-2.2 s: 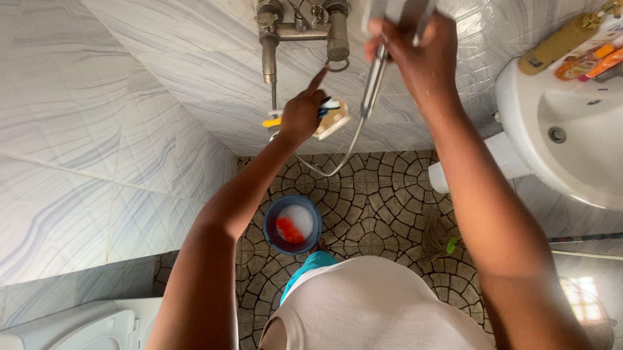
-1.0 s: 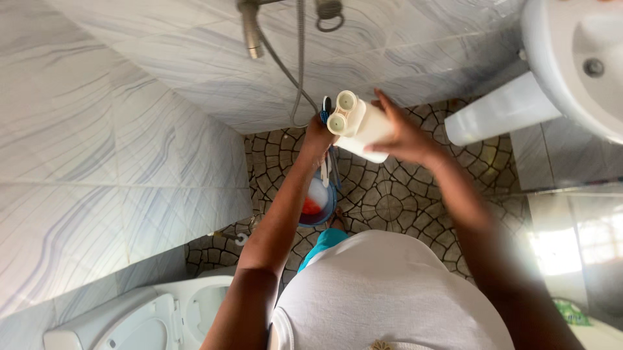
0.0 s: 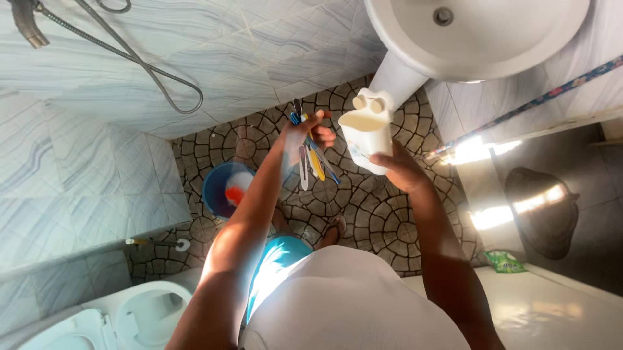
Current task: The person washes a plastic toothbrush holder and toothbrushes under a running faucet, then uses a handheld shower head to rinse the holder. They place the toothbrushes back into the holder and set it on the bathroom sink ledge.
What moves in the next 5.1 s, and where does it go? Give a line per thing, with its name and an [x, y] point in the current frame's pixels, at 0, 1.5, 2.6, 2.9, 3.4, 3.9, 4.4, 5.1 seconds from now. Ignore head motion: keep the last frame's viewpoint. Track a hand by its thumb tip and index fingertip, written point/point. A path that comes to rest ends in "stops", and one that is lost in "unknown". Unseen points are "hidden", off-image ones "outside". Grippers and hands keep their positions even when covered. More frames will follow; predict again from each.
white plastic toothbrush holder: [368, 138] [410, 149] [410, 120] [446, 91] [472, 56] [475, 4] [504, 2] outside
bunch of colored toothbrushes: [310, 149] [391, 68] [415, 55] [424, 34] [454, 10] outside outside outside
left hand: [318, 113]/[327, 118] [413, 27]/outside [461, 57]/outside [459, 71]/outside [465, 64]/[462, 34] [464, 36]/[475, 1] [497, 6]/outside outside
right hand: [372, 159]/[360, 134] [447, 156]/[378, 139] [443, 138]/[389, 112] [471, 113]/[412, 86] [481, 80]/[458, 55] outside outside outside

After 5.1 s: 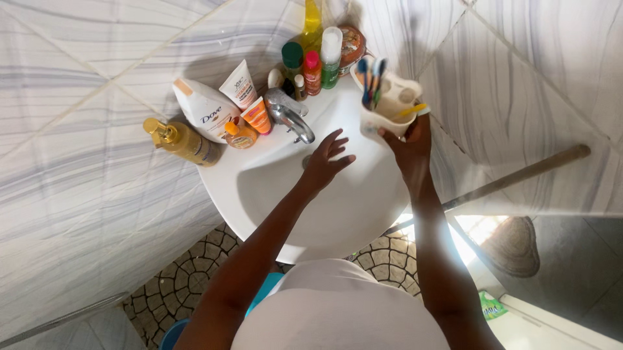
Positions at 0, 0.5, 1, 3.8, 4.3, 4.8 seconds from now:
white plastic toothbrush holder: [388, 109] [359, 21] [356, 17] hidden [398, 20] [398, 20]
bunch of colored toothbrushes: [372, 85] [342, 1] outside outside [408, 21] outside
left hand: [354, 158]/[341, 131] [349, 167]/[347, 150] [340, 165]/[340, 154] [412, 16]/outside [389, 26]/[387, 13] outside
right hand: [378, 130]/[401, 102] [346, 41]/[368, 20] [346, 41]/[367, 21] unknown

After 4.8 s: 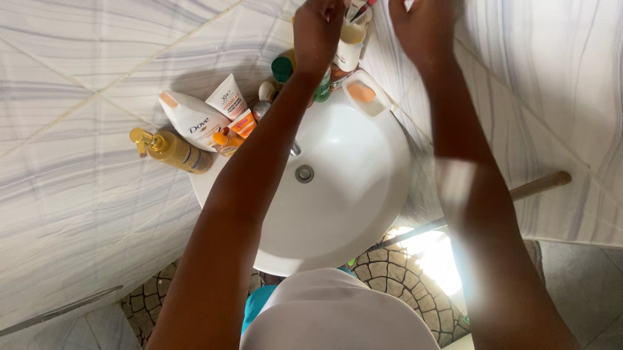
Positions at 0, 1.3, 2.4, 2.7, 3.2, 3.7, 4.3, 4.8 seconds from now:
white plastic toothbrush holder: [350, 41] [339, 47] [341, 42] [341, 45] [337, 66] stops
bunch of colored toothbrushes: [358, 10] [337, 28] [340, 26] [339, 31] hidden hidden hidden hidden
left hand: [341, 3]/[336, 6] [345, 126]/[344, 107] [338, 152]/[338, 139] [334, 154]/[334, 141] [306, 159]/[308, 147] [293, 165]/[300, 163] [305, 155]/[315, 150] [302, 165]/[307, 165]

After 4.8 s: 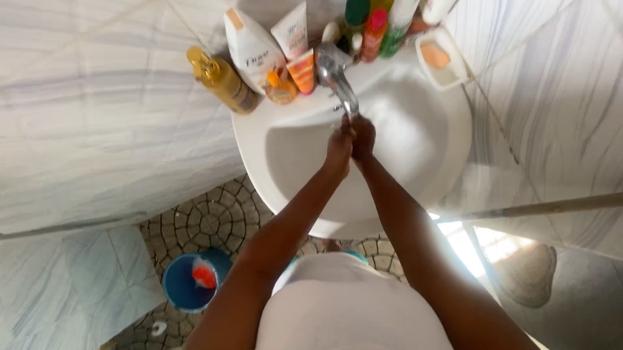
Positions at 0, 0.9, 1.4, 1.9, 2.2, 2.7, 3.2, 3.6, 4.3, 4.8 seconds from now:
left hand: [347, 126]/[351, 127] [363, 83]/[370, 76] [387, 138]/[379, 135] [437, 150]/[419, 135] [353, 199]/[354, 176] [341, 170]/[341, 155] [328, 190]/[318, 156] [264, 225]/[242, 195] outside/[210, 339] [251, 344]/[243, 329]
right hand: [345, 117]/[349, 118] [350, 129]/[351, 114] [356, 141]/[363, 131] [381, 132]/[388, 112] [377, 162]/[382, 144] [365, 160]/[358, 138] [335, 176]/[337, 165] [257, 230]/[247, 218] [249, 326]/[235, 310] [265, 327]/[257, 318]

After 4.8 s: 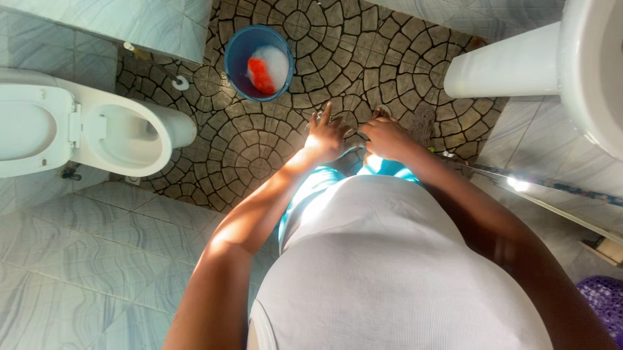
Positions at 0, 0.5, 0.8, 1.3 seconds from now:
left hand: [351, 148]/[344, 131] [321, 178]/[318, 173] [333, 180]/[328, 177] [359, 166]/[353, 159]
right hand: [370, 146]/[367, 133] [436, 176]/[436, 166] [408, 180]/[406, 166] [410, 173]/[402, 152]

